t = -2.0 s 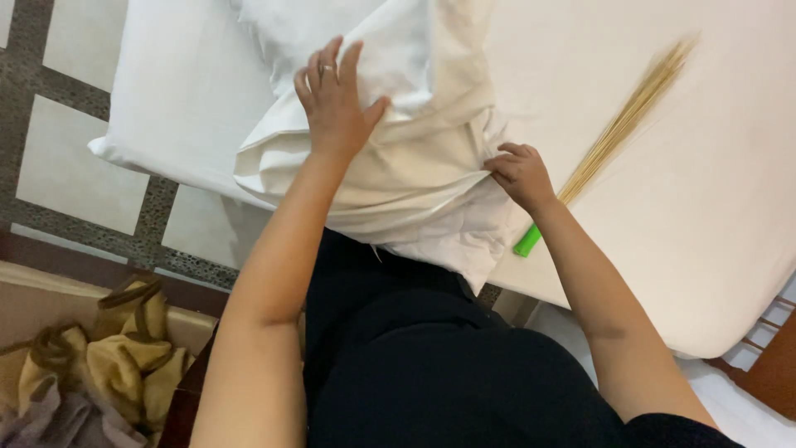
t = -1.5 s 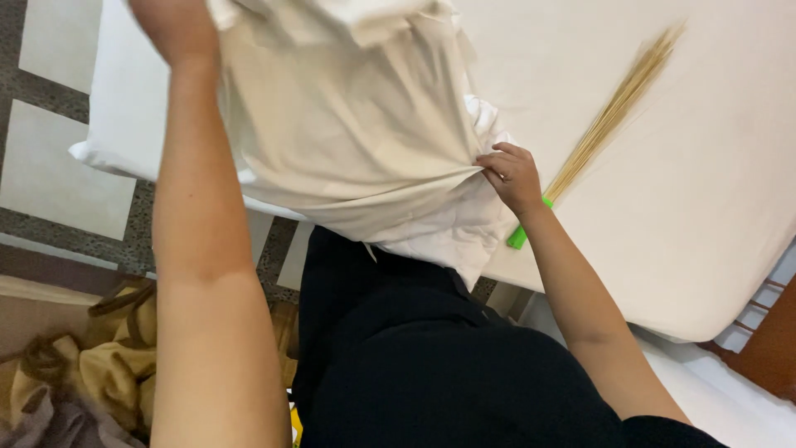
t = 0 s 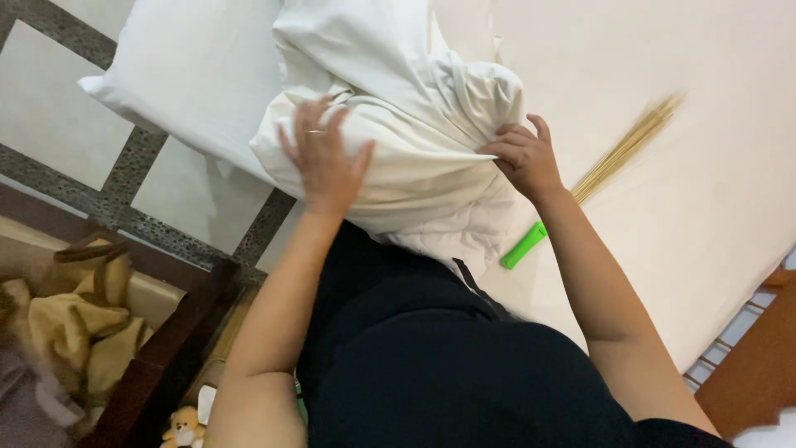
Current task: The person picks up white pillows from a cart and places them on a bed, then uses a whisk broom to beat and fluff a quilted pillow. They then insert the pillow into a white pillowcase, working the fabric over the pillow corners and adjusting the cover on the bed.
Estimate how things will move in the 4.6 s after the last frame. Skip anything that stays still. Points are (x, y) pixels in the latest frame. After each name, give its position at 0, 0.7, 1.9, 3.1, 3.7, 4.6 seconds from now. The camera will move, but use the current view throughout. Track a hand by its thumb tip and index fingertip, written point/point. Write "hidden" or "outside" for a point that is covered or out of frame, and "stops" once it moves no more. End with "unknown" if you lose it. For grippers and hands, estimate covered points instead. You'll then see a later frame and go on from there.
white pillowcase: (392, 124) (384, 122) (380, 124) (366, 133) (372, 131) (365, 139)
left hand: (373, 143)/(344, 112) (326, 166)/(322, 163) (342, 179)/(339, 155) (341, 180)/(328, 165) (306, 163)/(305, 165) (326, 185)/(328, 177)
right hand: (491, 160)/(484, 152) (391, 143)/(390, 136) (365, 144)/(376, 135) (363, 212)/(375, 207) (346, 161)/(342, 155) (404, 189)/(407, 189)

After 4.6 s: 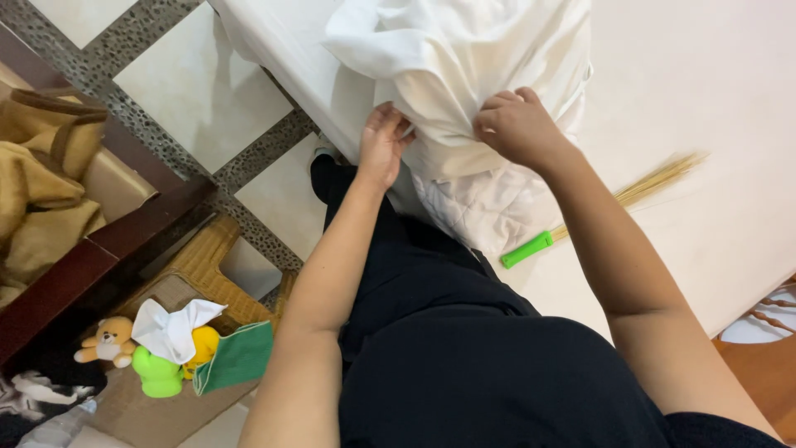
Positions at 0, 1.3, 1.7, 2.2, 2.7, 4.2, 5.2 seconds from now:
white pillowcase: (460, 68) (449, 86) (453, 87) (451, 86) (455, 80) (455, 86) (479, 54)
left hand: (394, 107)/(395, 101) (413, 149)/(417, 143) (412, 157)/(413, 149) (400, 161)/(385, 141) (394, 130)/(384, 129) (425, 168)/(429, 155) (439, 161)/(443, 159)
right hand: (482, 136)/(485, 137) (438, 84)/(441, 81) (499, 162)/(501, 158) (435, 126)/(434, 123) (459, 128)/(462, 121) (483, 145)/(482, 143) unknown

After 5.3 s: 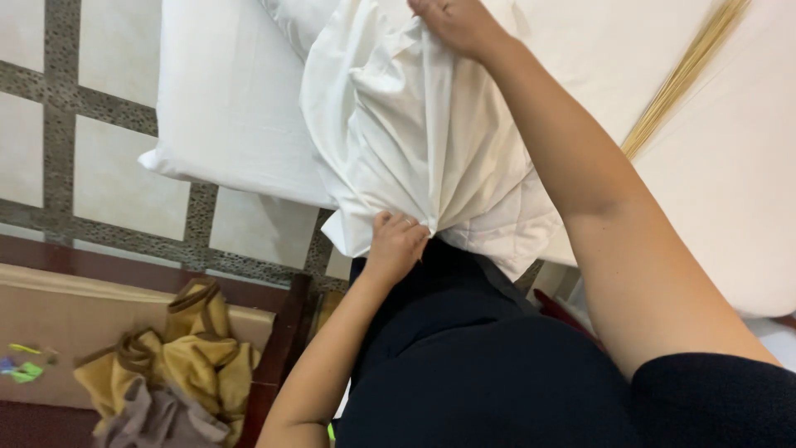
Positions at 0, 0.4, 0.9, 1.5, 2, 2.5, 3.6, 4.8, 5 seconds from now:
white pillowcase: (404, 131) (413, 153) (421, 165) (422, 171) (424, 170) (423, 159) (416, 151) (433, 150) (434, 152)
left hand: (425, 240)/(425, 235) (351, 127)/(360, 89) (387, 153)/(390, 135) (387, 144)/(385, 141) (406, 136)/(406, 134) (382, 154)/(371, 140) (372, 131)/(378, 121) (385, 163)/(384, 148) (394, 166)/(392, 152)
right hand: (413, 6)/(423, 11) (453, 140)/(453, 114) (451, 181)/(463, 139) (489, 159)/(470, 137) (449, 161)/(457, 143) (488, 129)/(484, 124) (477, 105)/(470, 106) (515, 111)/(519, 115) (529, 115)/(534, 119)

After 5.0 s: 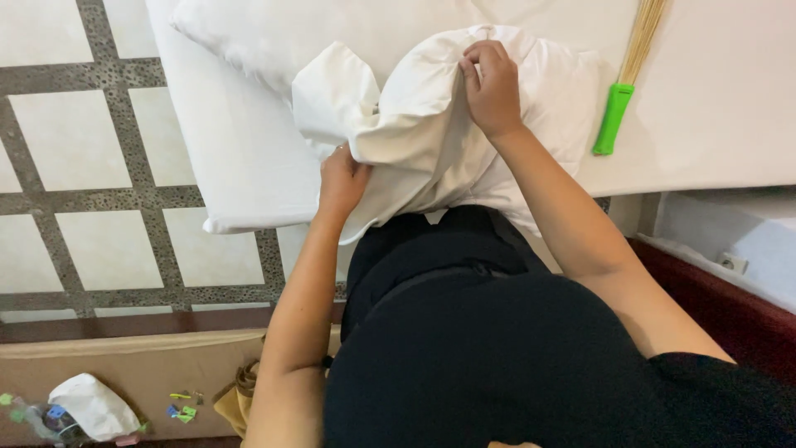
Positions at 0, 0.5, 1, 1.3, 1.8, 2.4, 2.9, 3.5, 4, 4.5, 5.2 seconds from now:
white pillowcase: (392, 131) (381, 132) (391, 124) (393, 125) (413, 127) (415, 123) (412, 124) (405, 123) (406, 123) (406, 120) (415, 109)
left hand: (365, 157)/(361, 146) (311, 131)/(304, 104) (331, 53)/(350, 44) (362, 92)/(373, 68) (424, 119)/(426, 103) (423, 91)/(422, 90) (425, 81)/(424, 80) (431, 75)/(426, 78) (417, 70)/(409, 75) (414, 67)/(406, 66) (385, 42)/(388, 33)
right hand: (463, 60)/(470, 60) (402, 117)/(397, 89) (419, 78)/(407, 63) (444, 114)/(430, 96) (488, 118)/(480, 123) (453, 135)/(462, 126) (448, 109)/(442, 104) (465, 72)/(473, 70) (444, 108)/(458, 108) (465, 94)/(478, 68) (474, 71)/(481, 79)

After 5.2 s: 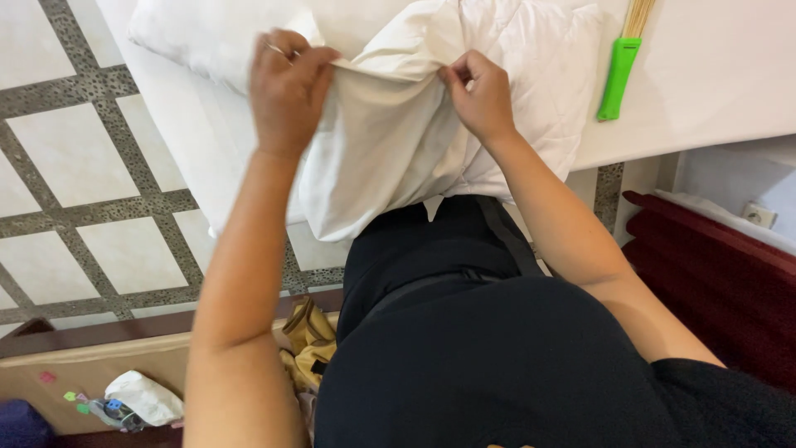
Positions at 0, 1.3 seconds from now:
white pillowcase: (379, 124) (364, 130)
left hand: (332, 63)/(333, 55) (342, 158)/(336, 160)
right hand: (441, 70)/(450, 77) (405, 62)/(414, 59)

